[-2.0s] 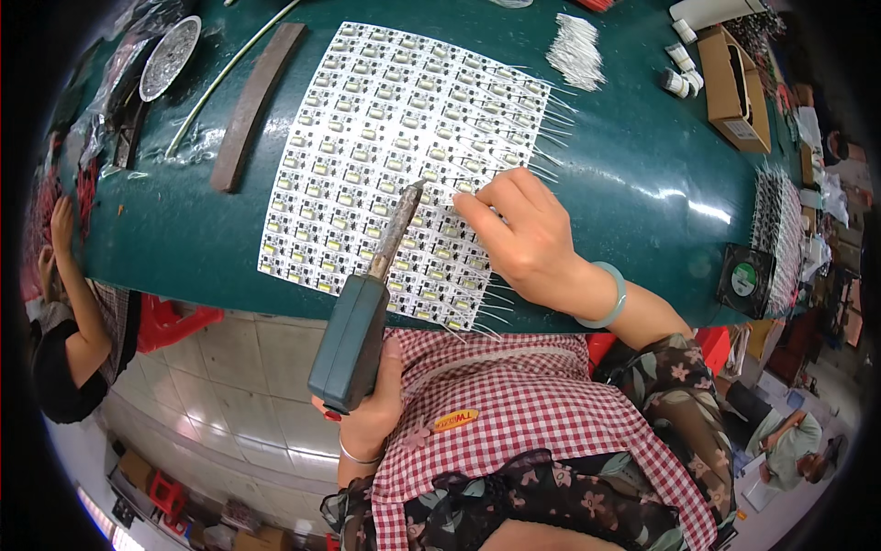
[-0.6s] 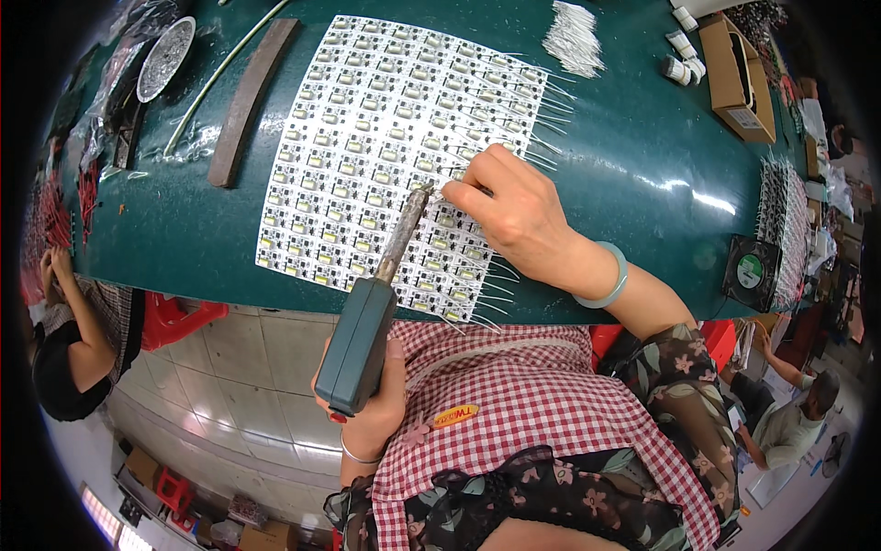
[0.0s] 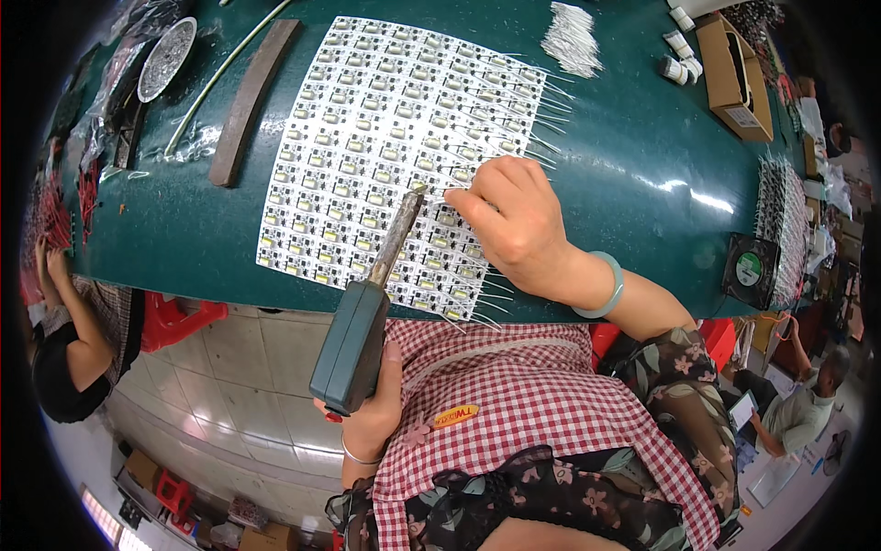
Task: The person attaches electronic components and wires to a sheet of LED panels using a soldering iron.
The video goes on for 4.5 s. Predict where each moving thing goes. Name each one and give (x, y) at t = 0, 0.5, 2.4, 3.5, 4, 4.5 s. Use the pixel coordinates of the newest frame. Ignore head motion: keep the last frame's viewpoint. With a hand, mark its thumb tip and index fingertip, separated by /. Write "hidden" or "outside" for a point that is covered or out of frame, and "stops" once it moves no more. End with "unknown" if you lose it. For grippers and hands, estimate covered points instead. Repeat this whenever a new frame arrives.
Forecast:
dark teal soldering gun: (355, 329) (363, 325) (331, 348) hidden (486, 107) (337, 270)
left hand: (392, 343)/(371, 327) (392, 342)/(372, 332) (378, 355)/(362, 348) unknown
right hand: (471, 216)/(462, 198) (465, 224)/(458, 208) (466, 237)/(476, 230) (418, 298)/(417, 288) (435, 250)/(438, 246) (445, 340)/(443, 333)

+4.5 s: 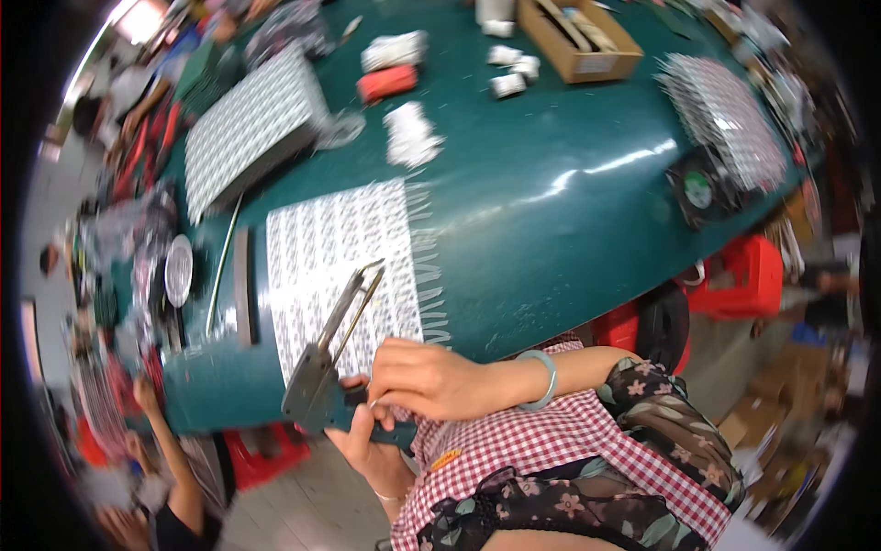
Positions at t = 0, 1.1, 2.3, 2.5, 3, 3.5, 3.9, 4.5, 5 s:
dark teal soldering gun: (318, 379) (358, 430) (379, 429) (379, 432) (382, 427) stops
left hand: (360, 406)/(336, 376) (388, 439)/(353, 424) (405, 433)/(385, 423) (408, 436)/(386, 425) (408, 430)/(394, 425) (406, 432)/(385, 422) (407, 436)/(380, 423) (405, 433)/(391, 430) (402, 430)/(388, 424)
right hand: (385, 402)/(382, 398) (404, 322)/(382, 316) (402, 324)/(387, 318) (401, 323)/(385, 317) (401, 322)/(385, 317) (400, 323)/(386, 319) (398, 324)/(386, 318) (401, 337)/(386, 329) (399, 330)/(381, 327)

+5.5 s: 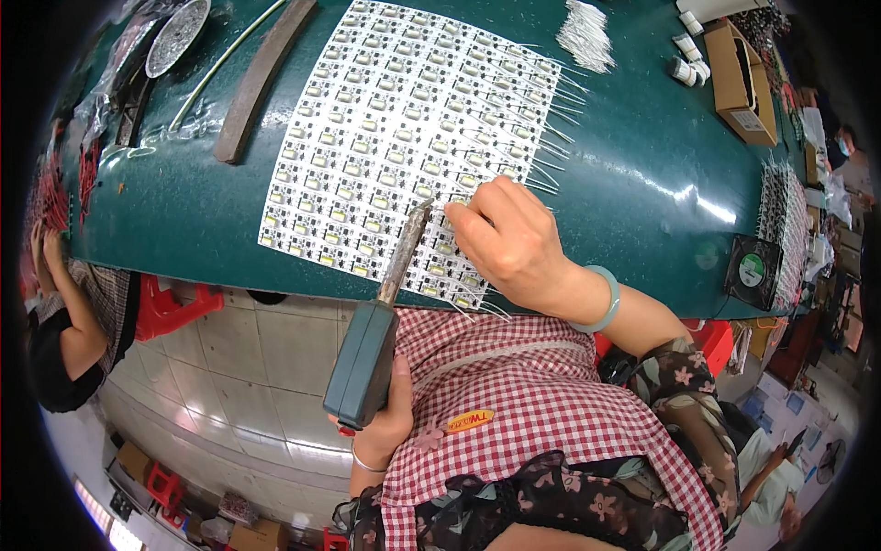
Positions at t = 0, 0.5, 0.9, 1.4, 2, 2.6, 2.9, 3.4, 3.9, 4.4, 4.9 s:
dark teal soldering gun: (366, 346) (365, 352) (369, 351) (374, 350) (370, 352) (371, 351) (365, 353) (366, 357) (374, 350) (370, 354) (351, 355)
left hand: (398, 363)/(376, 343) (400, 368)/(379, 348) (403, 363)/(387, 356) (404, 364)/(386, 352) (401, 368)/(380, 348) (400, 365)/(378, 345) (396, 370)/(372, 349) (400, 376)/(373, 350) (403, 365)/(387, 355) (401, 369)/(376, 348) (382, 368)/(358, 345)
right hand: (467, 227)/(458, 212) (474, 234)/(464, 216) (472, 232)/(462, 222) (473, 229)/(464, 222) (472, 227)/(464, 221) (472, 225)/(460, 220) (471, 223)/(462, 220) (463, 231)/(461, 226) (458, 235)/(460, 233) (459, 235)/(465, 237) (459, 241)/(466, 243)

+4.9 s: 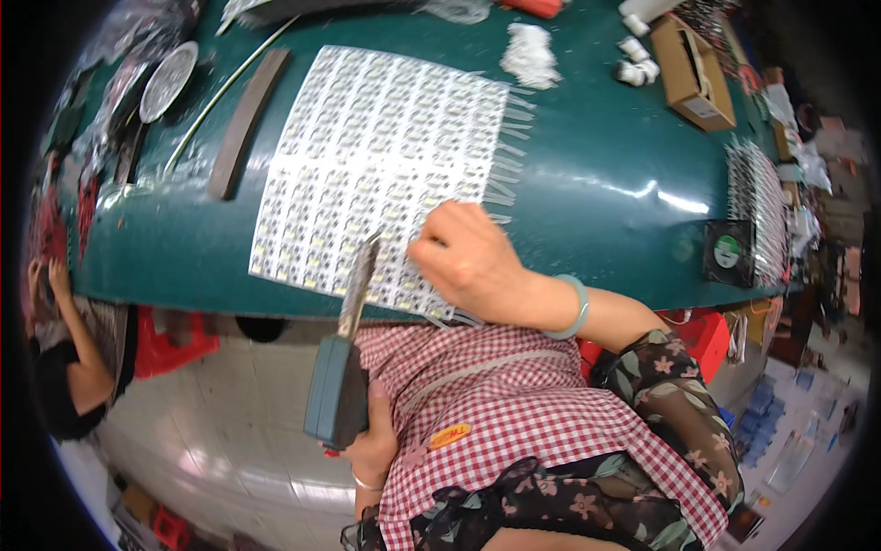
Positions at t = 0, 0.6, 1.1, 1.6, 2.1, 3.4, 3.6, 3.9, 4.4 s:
dark teal soldering gun: (339, 375) (318, 364) (322, 368) (331, 374) (332, 393) (358, 381) (353, 387) stops
left hand: (370, 387)/(345, 364) (350, 373)/(325, 354) (355, 370)/(331, 352) (362, 378)/(336, 359) (369, 399)/(336, 376) (394, 390)/(368, 376) (390, 395)/(365, 380) (389, 396)/(359, 377) (390, 394)/(366, 380)
right hand: (427, 259)/(433, 259) (545, 76)/(546, 68) (537, 66)/(538, 65) (549, 72)/(547, 69) (439, 244)/(432, 238) (443, 256)/(430, 246) (443, 256)/(430, 246) (445, 257)/(431, 252) (434, 279)/(423, 271)

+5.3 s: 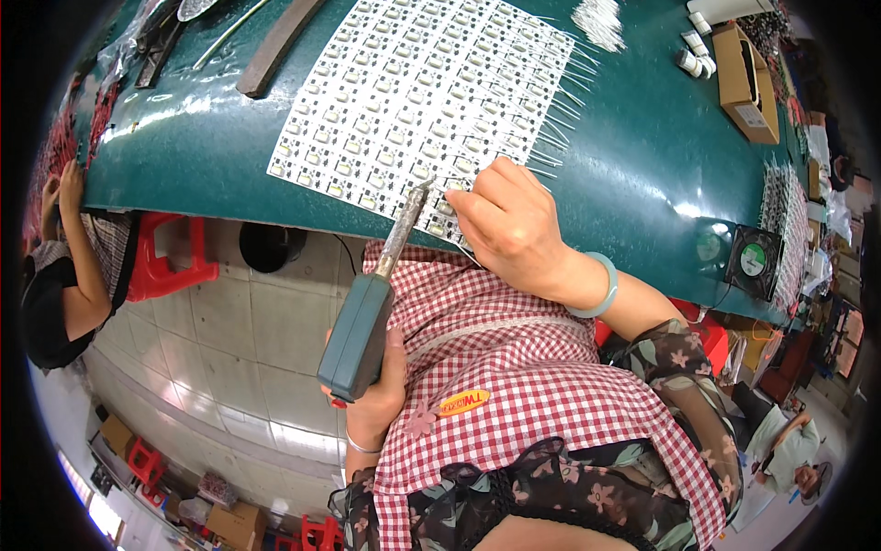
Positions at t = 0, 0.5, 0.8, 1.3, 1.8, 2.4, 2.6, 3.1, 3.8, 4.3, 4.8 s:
dark teal soldering gun: (362, 321) (359, 306) (353, 295) (346, 302) (370, 306) (361, 319) (360, 320) (357, 324) (366, 326) (371, 326) (364, 333)
left hand: (395, 334)/(379, 325) (387, 323)/(367, 307) (390, 317)/(356, 291) (391, 322)/(358, 291) (399, 326)/(377, 304) (398, 334)/(373, 311) (395, 334)/(369, 311) (395, 338)/(366, 311) (400, 343)/(375, 317) (400, 342)/(377, 321) (401, 347)/(370, 317)

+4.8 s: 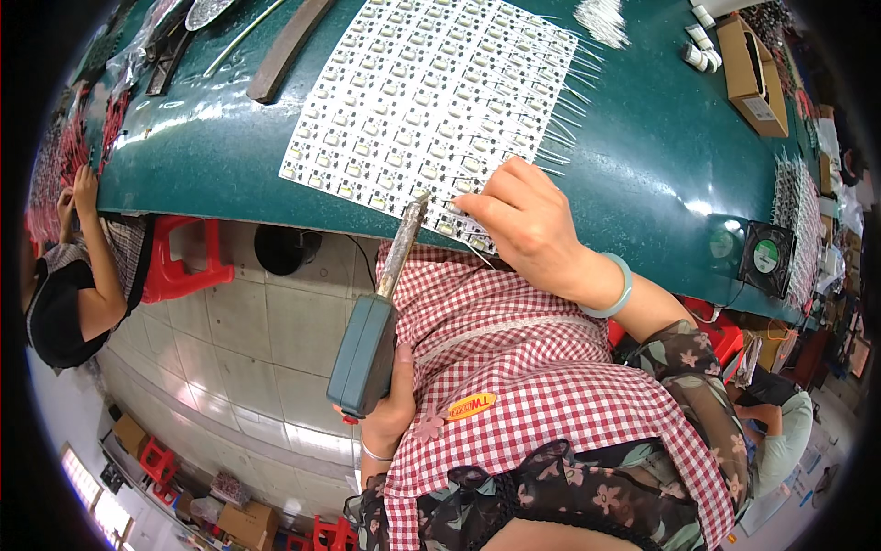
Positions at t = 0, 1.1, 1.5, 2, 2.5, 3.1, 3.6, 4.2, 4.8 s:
left hand: (404, 354)/(374, 325) (407, 351)/(385, 330) (401, 353)/(380, 337) (405, 345)/(387, 330) (408, 344)/(391, 333) (408, 342)/(388, 327) (408, 348)/(380, 330) stops
right hand: (482, 214)/(469, 206) (464, 236)/(458, 217) stops

